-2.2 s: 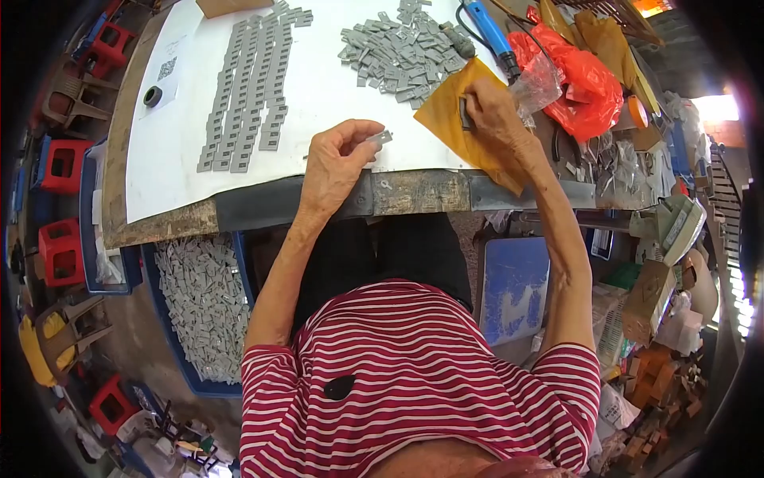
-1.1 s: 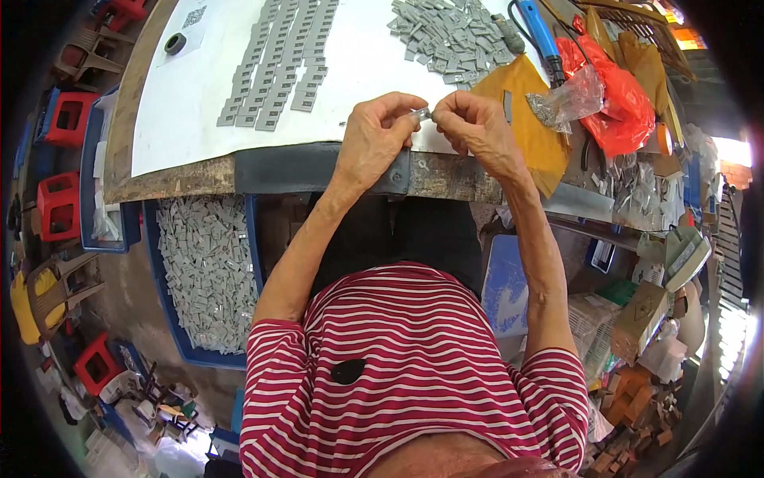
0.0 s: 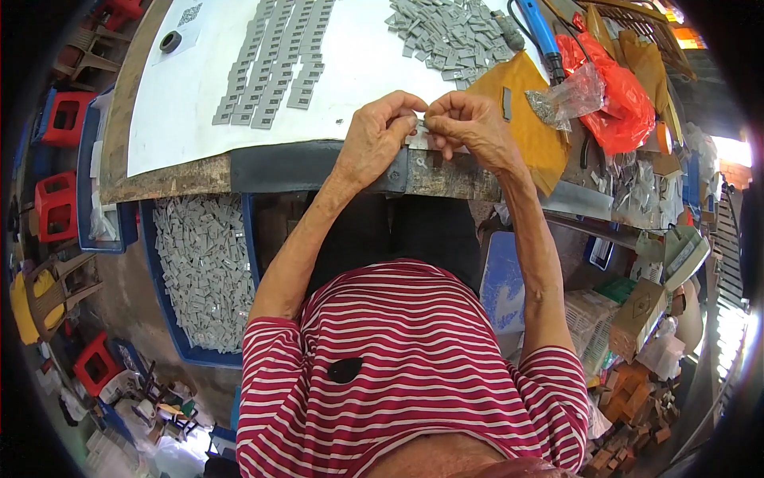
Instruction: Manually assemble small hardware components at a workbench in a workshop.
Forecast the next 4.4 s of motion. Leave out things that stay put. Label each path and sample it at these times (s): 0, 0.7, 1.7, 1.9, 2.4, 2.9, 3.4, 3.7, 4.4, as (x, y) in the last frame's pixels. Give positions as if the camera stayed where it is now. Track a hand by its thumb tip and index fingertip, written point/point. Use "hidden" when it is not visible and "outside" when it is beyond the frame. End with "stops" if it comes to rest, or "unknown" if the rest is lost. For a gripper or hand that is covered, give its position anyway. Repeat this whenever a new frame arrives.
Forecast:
small gray plastic plate: (419, 121) (427, 111) (371, 12) (372, 13) (364, 5) outside hidden hidden hidden
left hand: (409, 121)/(423, 113) (423, 119)/(423, 103) (363, 20)/(364, 13) (364, 21)/(364, 13) (356, 9)/(356, 6) outside outside (382, 5)/(387, 2) (365, 2)/(364, 2)
right hand: (431, 118)/(429, 121) (437, 107)/(435, 107) (441, 189)/(433, 184) (437, 190)/(428, 187) (435, 194)/(426, 191) (429, 202)/(422, 197) (427, 197)/(418, 196) (427, 198)/(418, 194) (516, 152)/(507, 149)

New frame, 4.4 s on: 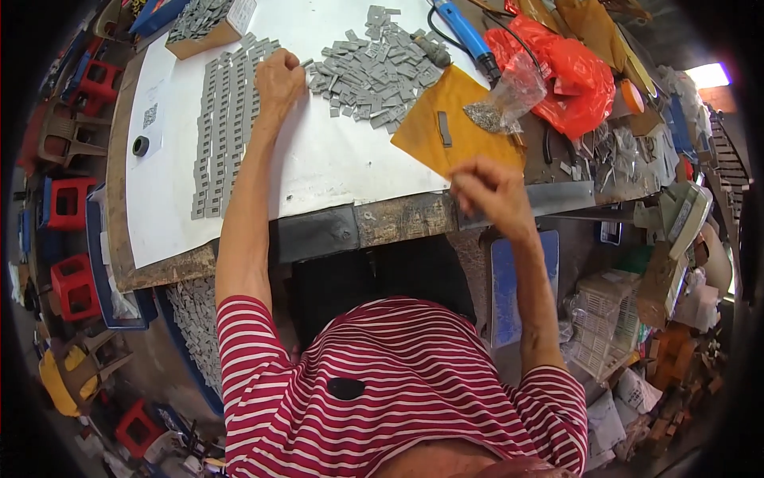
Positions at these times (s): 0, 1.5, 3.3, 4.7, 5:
small gray plastic plate: (306, 63) (347, 201) stops
left hand: (294, 68)/(294, 67) (348, 205)/(349, 184) (343, 191)/(351, 180) (345, 192)/(355, 188) (345, 192)/(356, 190)
right hand: (459, 179)/(451, 178) (451, 108)/(450, 104) (374, 188)/(373, 188) (367, 192)/(366, 189) (367, 191)/(366, 192)

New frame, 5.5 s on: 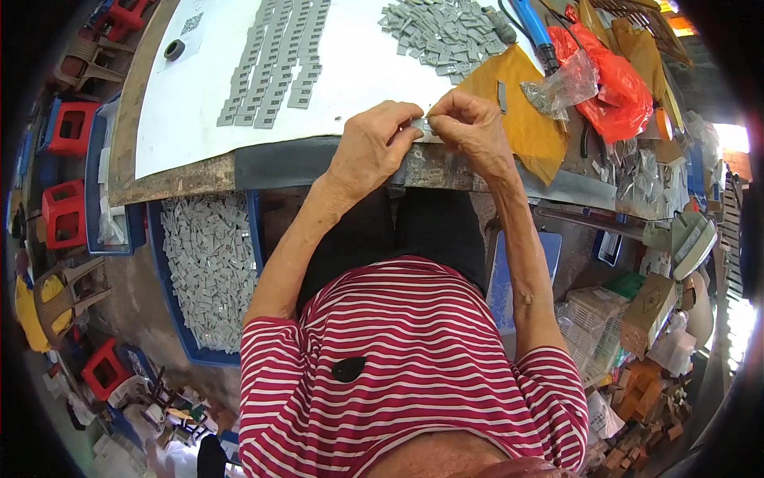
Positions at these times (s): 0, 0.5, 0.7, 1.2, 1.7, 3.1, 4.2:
small gray plastic plate: (420, 123) (418, 102) (398, 76) (366, 15) outside outside outside
small gray plastic plate: hidden hidden hidden hidden hidden (386, 18) (402, 98)
left hand: (416, 132)/(418, 114) (408, 112)/(407, 97) (393, 88)/(389, 76) (362, 26)/(359, 21) (342, 10)/(342, 4) (388, 16)/(382, 15) (396, 97)/(391, 91)
right hand: (433, 120)/(434, 121) (441, 97)/(430, 99) (448, 116)/(438, 116) (441, 152)/(440, 141) (439, 155)/(438, 143) (437, 155)/(436, 145) (505, 84)/(506, 81)

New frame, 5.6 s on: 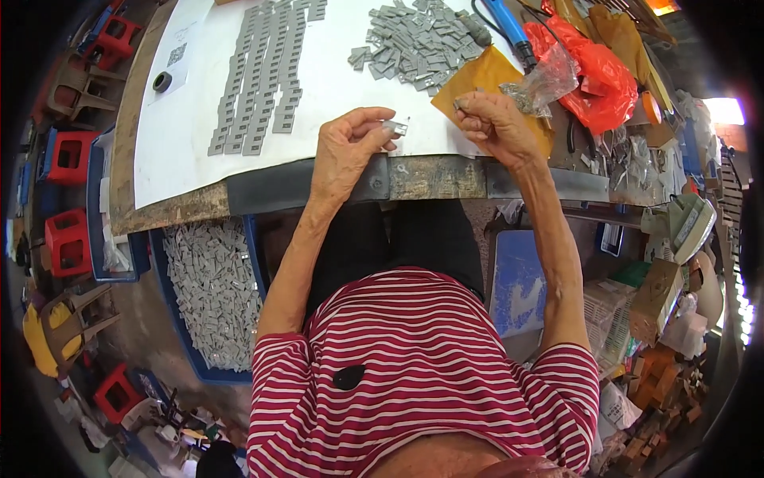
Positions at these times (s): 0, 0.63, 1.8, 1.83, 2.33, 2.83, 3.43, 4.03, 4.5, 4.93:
small gray plastic plate: (395, 127) (393, 134) (394, 143) (395, 143) (397, 134) (364, 86) (333, 32) (324, 29) (317, 25) (317, 24)
left hand: (389, 129)/(391, 116) (392, 136)/(394, 123) (395, 144)/(396, 132) (395, 144)/(396, 132) (395, 141)/(394, 127) (365, 94)/(360, 83) (329, 40)/(325, 35) (319, 35)/(319, 30) (312, 30)/(314, 26) (353, 61)/(345, 57)
right hand: (466, 100)/(463, 106) (422, 120)/(416, 126) (409, 141)/(409, 137) (408, 140)/(408, 137) (412, 129)/(408, 129) (435, 150)/(433, 142) (426, 167)/(425, 157) stops

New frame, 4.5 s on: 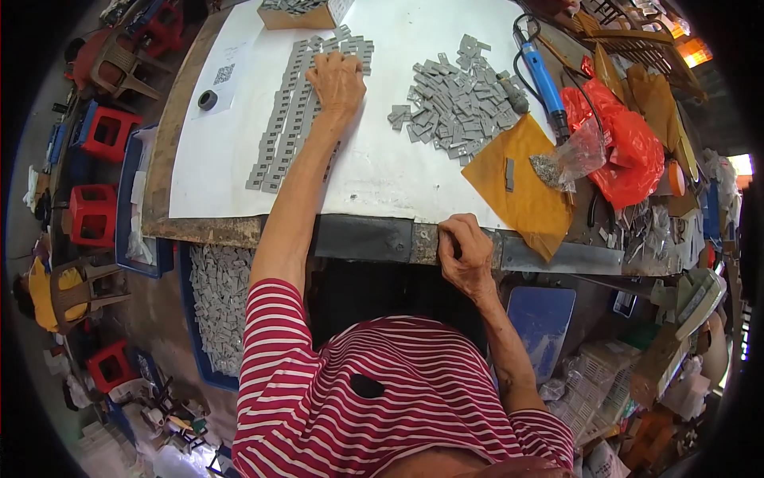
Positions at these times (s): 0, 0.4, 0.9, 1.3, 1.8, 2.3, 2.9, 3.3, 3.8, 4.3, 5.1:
small gray plastic plate: hidden (403, 110) (402, 129) (425, 174) (415, 203) (418, 198) (423, 195) (412, 194) (429, 200) (436, 207) (440, 209)
tiny metal clip: hidden hidden hidden hidden hidden hidden hidden (505, 164) (469, 191) (453, 201) (445, 219)
left hand: (359, 74)/(361, 70) (395, 115)/(388, 108) (400, 129)/(394, 127) (417, 179)/(414, 173) (410, 206)/(408, 200) (413, 202)/(411, 195) (413, 199)/(412, 193) (408, 198)/(409, 188) (427, 210)/(428, 194) (433, 218)/(437, 201) (441, 214)/(449, 195)
right hand: (448, 234)/(447, 226) (448, 232)/(447, 225) (452, 239)/(452, 236) (522, 161)/(520, 157) (514, 173)/(513, 166) (512, 164)/(511, 157) (515, 157)/(516, 153) (508, 168)/(507, 174) (478, 191)/(475, 196) (458, 203)/(456, 200) (452, 225)/(449, 221)

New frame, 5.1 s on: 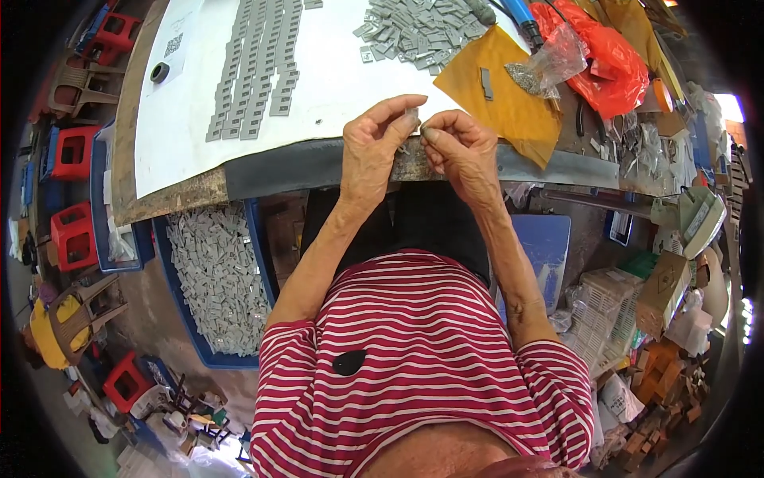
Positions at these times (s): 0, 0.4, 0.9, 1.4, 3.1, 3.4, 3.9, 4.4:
small gray plastic plate: (413, 116) (415, 126) (411, 124) (413, 138) (418, 146) (428, 147) (437, 151) (428, 149)
tiny metal clip: (421, 128) (422, 133) (424, 131) (419, 138) hidden hidden hidden (429, 148)
left hand: (415, 120)/(421, 101) (407, 121)/(416, 109) (401, 122)/(412, 116) (404, 130)/(412, 130) (415, 141)/(418, 136) (427, 140)/(428, 136) (432, 142)/(434, 142) (416, 142)/(420, 138)
right hand: (430, 132)/(426, 130) (432, 135)/(428, 132) (433, 131)/(430, 126) (424, 140)/(425, 134) (428, 153)/(426, 148) (439, 158)/(436, 152) (447, 153)/(443, 151) (442, 144)/(433, 144)

